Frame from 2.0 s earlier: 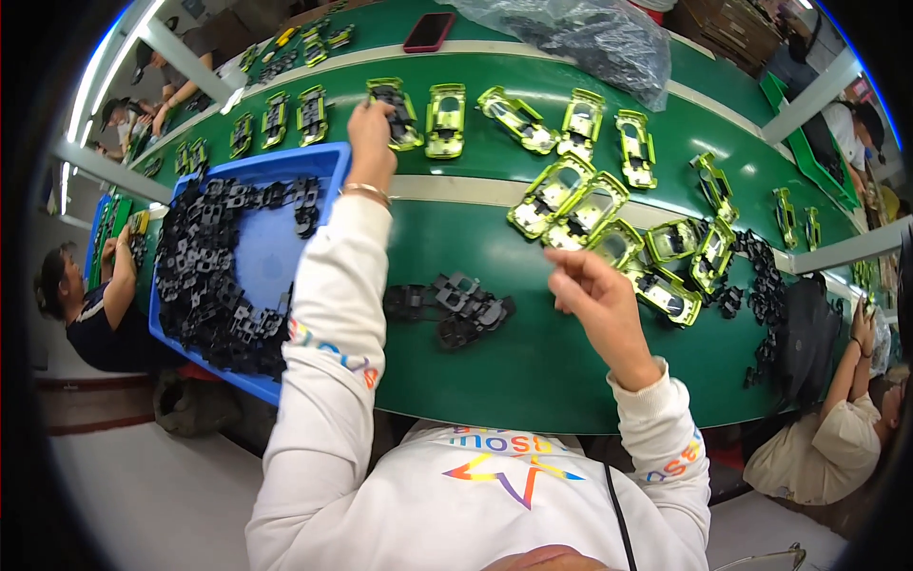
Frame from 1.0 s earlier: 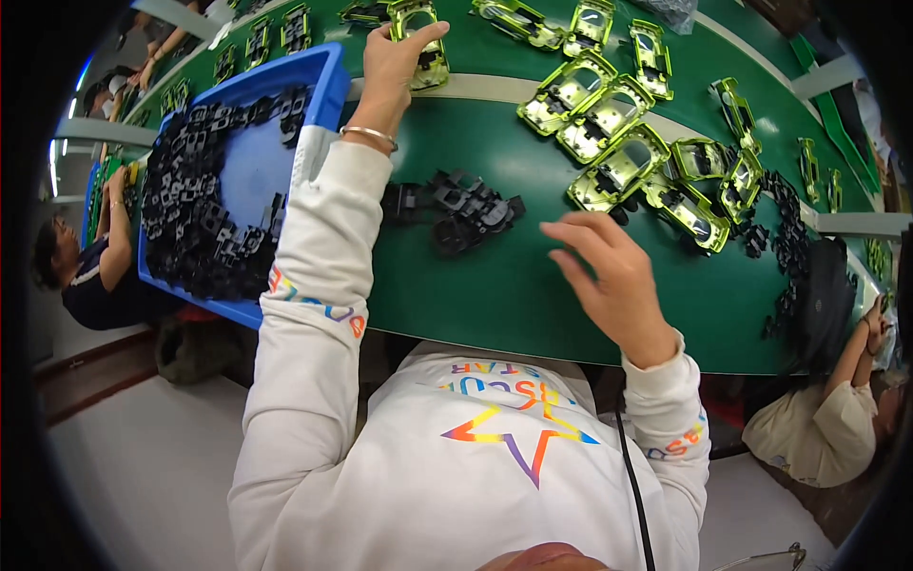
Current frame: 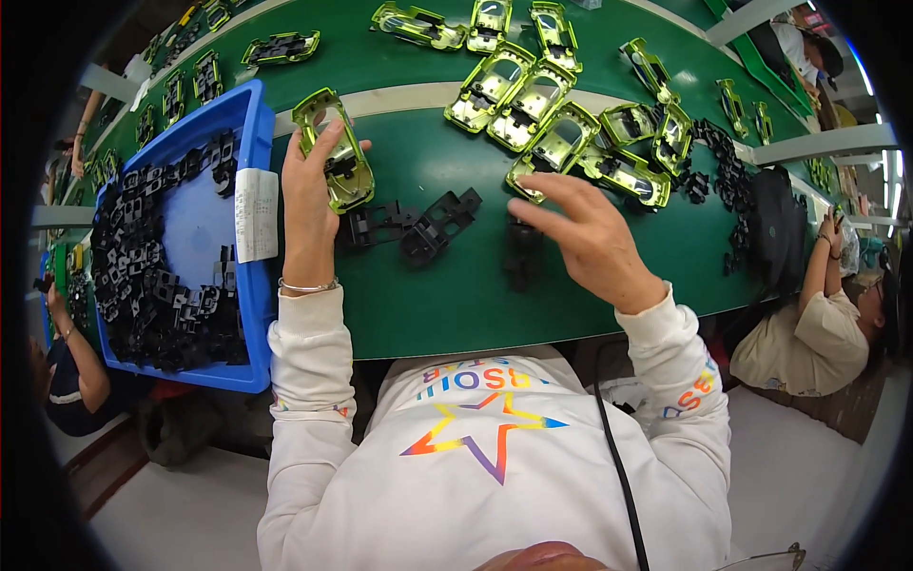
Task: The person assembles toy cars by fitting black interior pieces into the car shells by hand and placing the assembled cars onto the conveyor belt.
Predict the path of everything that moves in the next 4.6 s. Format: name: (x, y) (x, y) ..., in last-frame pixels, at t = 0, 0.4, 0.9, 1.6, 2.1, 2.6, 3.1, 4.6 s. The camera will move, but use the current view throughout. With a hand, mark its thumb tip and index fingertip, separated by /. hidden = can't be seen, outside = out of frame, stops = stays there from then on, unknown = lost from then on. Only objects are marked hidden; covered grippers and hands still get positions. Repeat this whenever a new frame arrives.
green toy car shell: (334, 150) (349, 146) (396, 145) (386, 145) (391, 143) (393, 147) (387, 145) (397, 150)
black plastic car interior: (522, 250) (530, 239) (418, 155) (374, 133) (378, 131) (378, 132) (377, 132) (395, 144)
left hand: (333, 123)/(333, 113) (334, 116)/(345, 101) (340, 128)/(377, 99) (333, 142)/(380, 110) (383, 152)/(379, 112) (363, 149)/(377, 113) (380, 149)/(376, 111) (391, 135)/(392, 102)
right hand: (557, 231)/(525, 212) (540, 272)/(543, 232) (453, 213)/(452, 150) (404, 186)/(398, 136) (434, 183)/(403, 140) (436, 197)/(410, 149) (427, 184)/(406, 142) (662, 212)/(668, 205)

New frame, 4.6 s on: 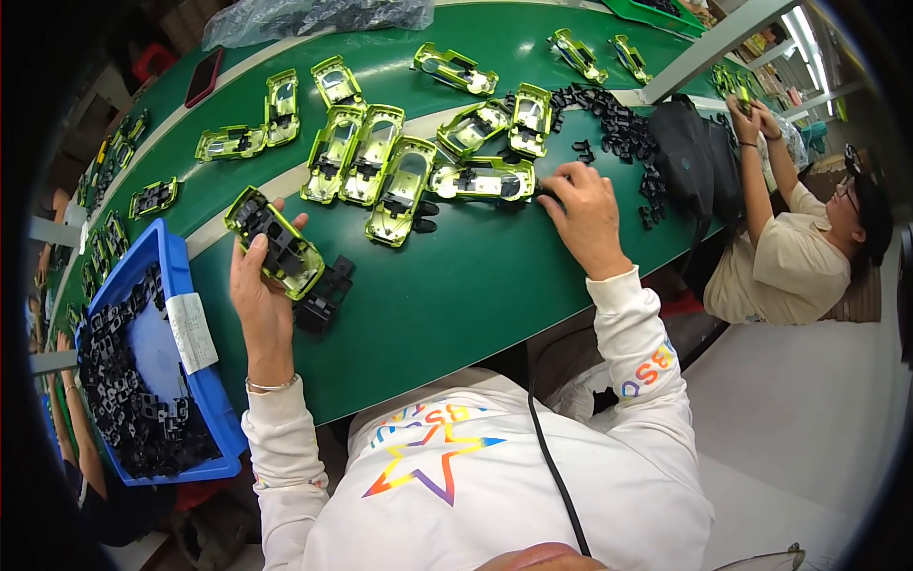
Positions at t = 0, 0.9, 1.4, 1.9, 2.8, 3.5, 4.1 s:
green toy car shell: (274, 244) (240, 258) (246, 255) (265, 257) (270, 262) (270, 262) (279, 263)
black plastic car interior: (271, 240) (245, 243) (246, 238) (263, 238) (267, 237) (268, 241) (276, 241)
small black plastic seat piece: (546, 190) (280, 257) (281, 262) (292, 268) (292, 275) (296, 278) (299, 279)
left hand: (260, 237)/(259, 203) (272, 276)/(234, 219) (260, 264)/(235, 222) (271, 269)/(253, 224) (266, 265)/(265, 225) (278, 272)/(262, 228) (279, 262)/(277, 231)
right hand: (552, 198)/(554, 188) (280, 239)/(285, 231) (271, 251)/(282, 229) (280, 246)/(287, 231) (279, 253)/(294, 236) (291, 259)/(297, 235) (296, 256)/(302, 243)

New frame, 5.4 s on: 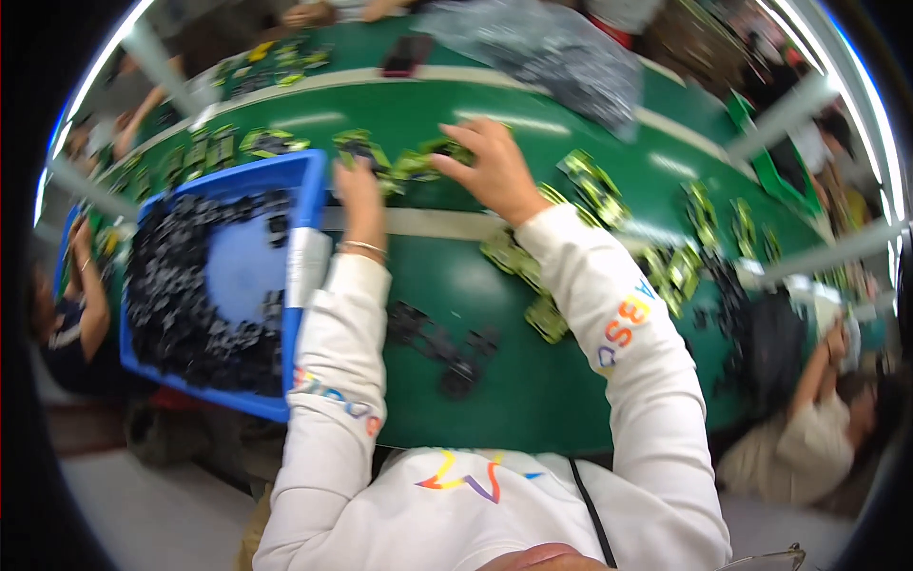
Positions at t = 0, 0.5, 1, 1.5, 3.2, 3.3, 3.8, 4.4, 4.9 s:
green toy car shell: (365, 160) (331, 150) stops
green toy car shell: (431, 160) (680, 294) (593, 385) (555, 370) (564, 352) stops
green toy car shell: hidden (700, 333) (635, 361) (615, 345) (619, 352) stops
green toy car shell: (469, 192) (469, 192) (516, 176) (433, 253) (343, 331) (335, 334) (336, 314) (364, 294) (374, 290)
black plastic car interior: (361, 153) (347, 151) (334, 149) stops
black plastic car interior: (468, 363) (468, 363) (468, 363) (468, 363) (469, 384) (461, 349) (394, 279) (390, 269) (395, 270)
left hand: (363, 157)/(351, 157) (397, 123)/(361, 100) (454, 134)/(432, 117) (406, 144)/(413, 136) (352, 242)/(367, 226) (342, 242)/(366, 232) (345, 255)/(387, 235) (346, 262)/(389, 235) (347, 263)/(395, 239)
right hand: (436, 163)/(447, 131) (694, 314)/(716, 287) (570, 416)/(595, 386) (569, 399)/(576, 368) (491, 374)/(473, 356) (485, 357)/(474, 336) (416, 311)/(409, 265) (408, 305)/(410, 267) (414, 318)/(414, 281)

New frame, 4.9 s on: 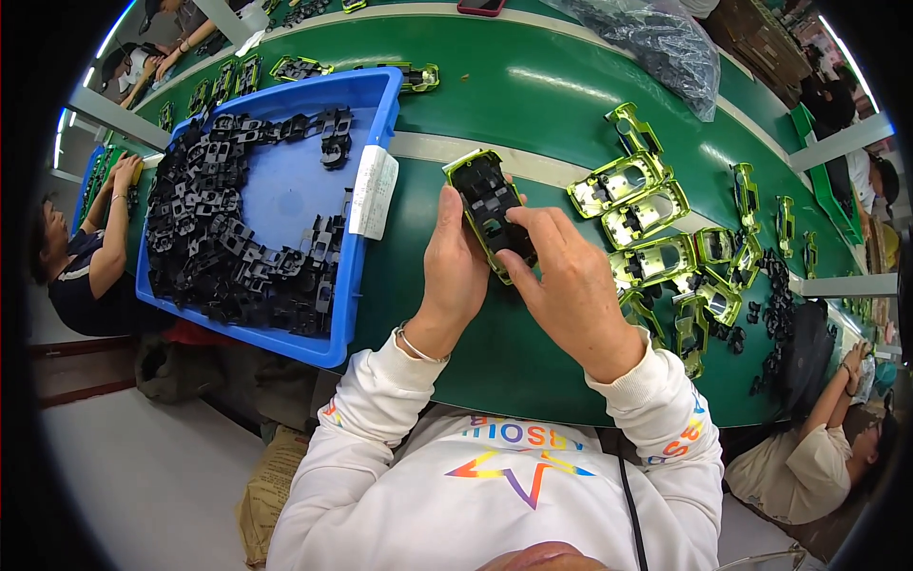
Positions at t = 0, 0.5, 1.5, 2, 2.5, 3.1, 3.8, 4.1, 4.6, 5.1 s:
green toy car shell: (492, 214) (495, 220) (493, 215) (499, 211) (512, 209) (538, 214) (532, 225) (529, 230) (553, 231) (552, 234)
black plastic car interior: (492, 204) (495, 211) (493, 205) (496, 199) (510, 193) (535, 202) (527, 212) (524, 216) (552, 216) (548, 206)
small black plastic seat piece: hidden hidden hidden hidden hidden (732, 338) (734, 366) (730, 367) (576, 259) (555, 248)
left hand: (439, 187)/(494, 171) (446, 190)/(497, 174) (443, 193)/(494, 173) (500, 222)/(496, 172) (512, 220)/(516, 190) (551, 212)/(550, 169) unknown
right hand: (507, 260)/(516, 219) (513, 261)/(521, 208) (516, 254)/(520, 219) (527, 266)/(532, 223) (531, 262)/(536, 234) (725, 344)/(738, 325) (720, 359)/(741, 344) (724, 363)/(733, 356) (575, 275)/(601, 253) (563, 251)/(573, 232)

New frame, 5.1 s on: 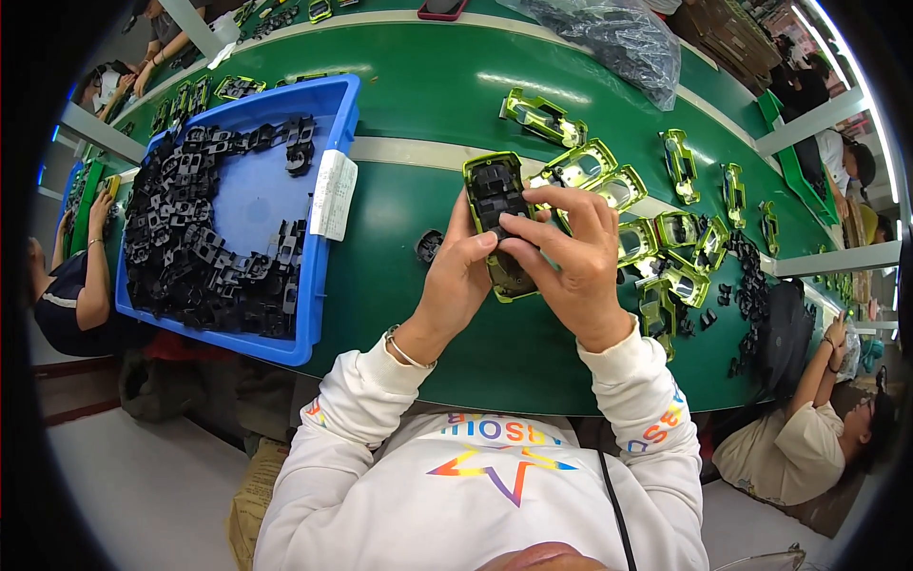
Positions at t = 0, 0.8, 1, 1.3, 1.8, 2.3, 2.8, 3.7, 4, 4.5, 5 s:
green toy car shell: (504, 224) (509, 239) (515, 243) (521, 246) (529, 248) (537, 257) (528, 254) (414, 75) (401, 71) stops
green toy car shell: (542, 118) (542, 118) (542, 118) (542, 118) (542, 118) (542, 118) (542, 118) (542, 118) (520, 110) (415, 173) (393, 193)
black plastic car interior: (498, 197) (511, 215) (518, 221) (524, 226) (533, 228) (542, 236) (532, 233) (418, 70) (400, 71) stops
black plastic car interior: (431, 247) (431, 247) (431, 247) (431, 247) (431, 247) (431, 247) (431, 247) (431, 247) (431, 247) (447, 259) (493, 233)
small black plastic seat piece: (506, 237) (505, 263) (509, 269) (512, 273) (519, 278) (523, 283) (516, 280) hidden hidden hidden hidden
left hand: (492, 235)/(501, 177) (494, 249)/(497, 197) (500, 248)/(502, 199) (501, 250)/(504, 200) (512, 260)/(513, 206) (515, 262)/(520, 214) (511, 258)/(516, 214) (402, 67)/(386, 49) (501, 130)/(511, 86) (420, 132)/(416, 141) (406, 168)/(400, 161)
right hand: (516, 240)/(523, 219) (518, 243)/(526, 206) (524, 250)/(528, 210) (530, 262)/(534, 213) (542, 259)/(550, 213) (545, 266)/(557, 231) (541, 263)/(550, 234) (648, 295)/(650, 268) (632, 284)/(631, 263) (468, 287)/(467, 247) (504, 257)/(518, 240)

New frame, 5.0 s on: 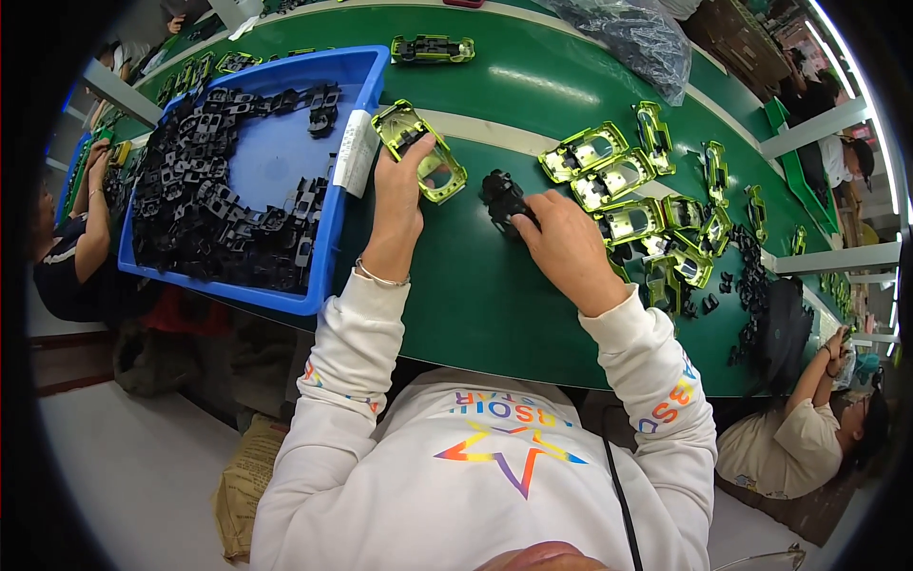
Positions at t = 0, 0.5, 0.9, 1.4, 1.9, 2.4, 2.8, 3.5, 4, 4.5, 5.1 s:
green toy car shell: (419, 150) (439, 143) (450, 130) (523, 193) (506, 178) (502, 152) (511, 157) (506, 157) (553, 195) (599, 201) (589, 179)
black plastic car interior: (508, 204) (497, 203) (525, 181) (514, 176) (527, 173) (481, 175) (479, 178) (476, 172) (457, 179) (486, 172) (511, 174)
small black plastic seat piece: hidden hidden hidden hidden hidden hidden hidden hidden (739, 306) (712, 307) (567, 206)
left hand: (428, 136)/(422, 130) (392, 138)/(436, 126) (408, 148)/(432, 115) (466, 198)/(476, 175) (433, 152)/(482, 143) (424, 152)/(485, 144) (424, 156)/(483, 143) (432, 161)/(491, 152) (470, 189)/(475, 141) (500, 182)/(506, 139) (500, 172)/(515, 139)
right hand: (517, 227)/(531, 212) (511, 233)/(519, 204) (530, 208)/(548, 187) (527, 209)/(543, 183) (530, 219)/(556, 172) (481, 220)/(507, 167) (487, 222)/(506, 170) (501, 230)/(491, 183) (616, 228)/(628, 191) (700, 304)/(709, 295) (548, 222)/(566, 195)

